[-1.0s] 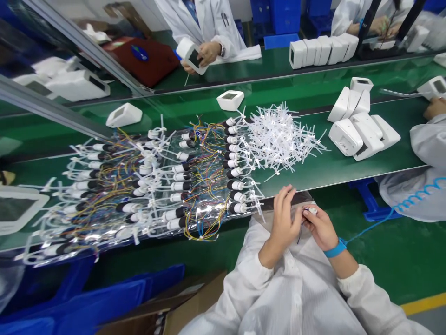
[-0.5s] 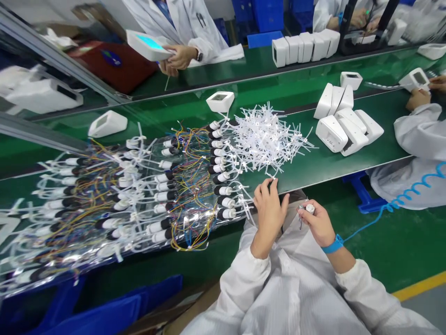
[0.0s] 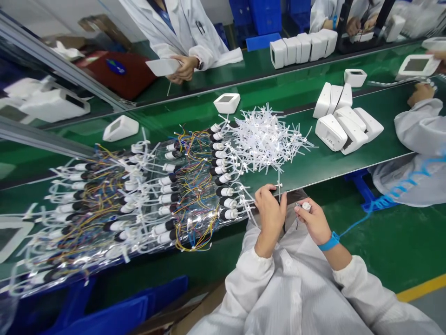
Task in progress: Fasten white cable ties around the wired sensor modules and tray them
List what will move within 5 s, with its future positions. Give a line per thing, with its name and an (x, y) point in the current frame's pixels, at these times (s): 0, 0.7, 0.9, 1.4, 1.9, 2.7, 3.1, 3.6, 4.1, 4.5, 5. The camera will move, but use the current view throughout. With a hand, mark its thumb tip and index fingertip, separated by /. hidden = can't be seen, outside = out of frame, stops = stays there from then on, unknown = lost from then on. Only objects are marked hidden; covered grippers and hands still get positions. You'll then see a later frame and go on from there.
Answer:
white and black wired module: (306, 207) (308, 196) (308, 193) (302, 165) (297, 171) (296, 170) (299, 165) (297, 173) (298, 176) (304, 168) (297, 172)
white cross-shaped tie: (279, 185) (283, 192) (283, 197) (286, 187) (282, 177) (279, 182) (282, 187) (289, 177) (293, 178) (300, 172) (294, 176)
small dark wired component: hidden hidden hidden (286, 178) (282, 181) (276, 185) (279, 191) (281, 186) (283, 181) (285, 177) hidden
left hand: (282, 193)/(276, 187) (281, 194)/(283, 195) (283, 197)/(284, 199) (283, 181)/(287, 176) (286, 172)/(291, 170) (287, 177)/(290, 177) (291, 185)/(297, 183) (298, 176)/(297, 175) (293, 171)/(293, 172) (284, 173)/(286, 167) (292, 177)/(294, 174)

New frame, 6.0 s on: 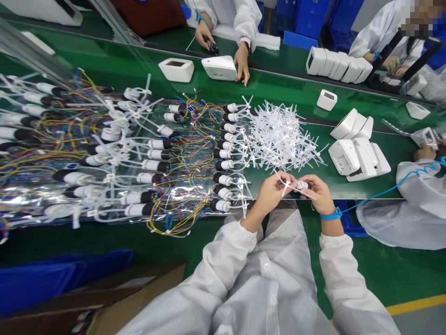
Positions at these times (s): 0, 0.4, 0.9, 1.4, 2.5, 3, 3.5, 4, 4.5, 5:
white and black wired module: (302, 185) (303, 185) (302, 186) (301, 187) (300, 189) (301, 186) (300, 186) (306, 182) (323, 181) (320, 180)
white cross-shaped tie: (286, 185) (287, 188) (287, 188) (288, 190) (286, 192) (286, 184) (287, 186) (291, 179) (309, 168) (311, 167)
right hand: (299, 190)/(299, 182) (299, 190)/(298, 182) (299, 191)/(297, 184) (297, 192)/(295, 185) (298, 194)/(295, 187) (302, 183)/(296, 188) (300, 184)/(295, 189) (308, 180)/(301, 179) (319, 180)/(320, 174) (302, 178)/(304, 183)

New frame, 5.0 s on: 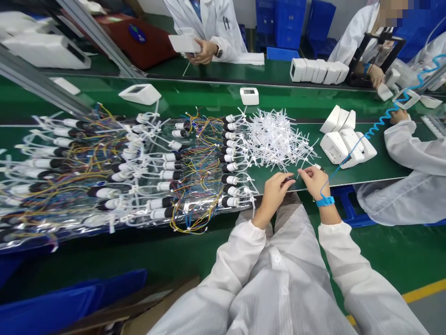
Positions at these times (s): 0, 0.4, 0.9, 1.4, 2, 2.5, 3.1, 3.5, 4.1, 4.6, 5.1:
right hand: (299, 170)/(302, 175) (297, 168)/(301, 173) (295, 170)/(299, 171) (293, 171)/(299, 172) (291, 173)/(299, 172) (289, 175)/(294, 167) (290, 175)/(291, 167) (290, 175)/(291, 176) stops

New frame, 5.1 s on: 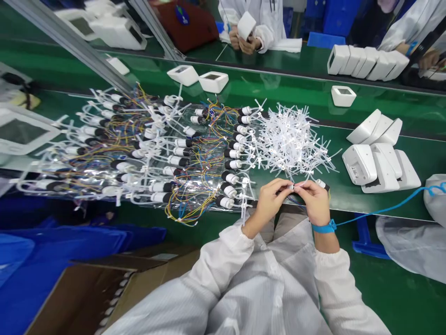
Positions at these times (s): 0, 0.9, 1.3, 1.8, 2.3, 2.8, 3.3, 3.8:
white and black wired module: (322, 185) (327, 188) (324, 210) (257, 150) (199, 98) (202, 116) (204, 113) (209, 112)
white cross-shaped tie: (310, 174) (317, 171) (330, 191) (252, 136) (180, 86) (187, 108) (191, 106) (200, 102)
small dark wired component: (291, 188) (295, 190) (305, 217) (243, 187) hidden hidden hidden hidden
left hand: (292, 187)/(294, 187) (299, 194)/(303, 191) (313, 221)/(314, 213) (248, 207)/(246, 179) (249, 238)/(251, 214) (254, 225)/(252, 208) unknown
right hand: (294, 187)/(296, 188) (317, 188)/(322, 184) (314, 221)/(321, 202) unknown

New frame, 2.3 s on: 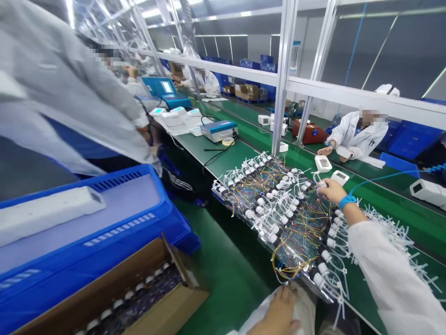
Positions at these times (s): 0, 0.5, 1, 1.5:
white and black wired module: (323, 185) (307, 188) (308, 187) (312, 187)
white cross-shaped tie: (316, 176) (301, 181) (303, 180) (310, 180)
left hand: outside/(311, 301) (310, 322)/(303, 290) unknown
right hand: (318, 189)/(318, 186) (304, 193)/(304, 186) (305, 190)/(307, 185) (307, 185)/(308, 185)

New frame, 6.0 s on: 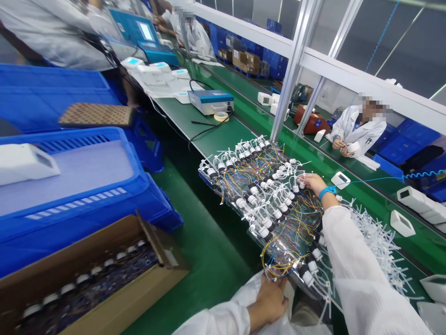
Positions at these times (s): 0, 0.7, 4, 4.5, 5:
white and black wired module: (301, 181) (303, 179) (343, 162) (365, 155) (378, 151)
right hand: (299, 179)/(299, 179) (300, 181)/(299, 176) (347, 156)/(352, 158) (367, 144)/(375, 149) (381, 138)/(389, 144)

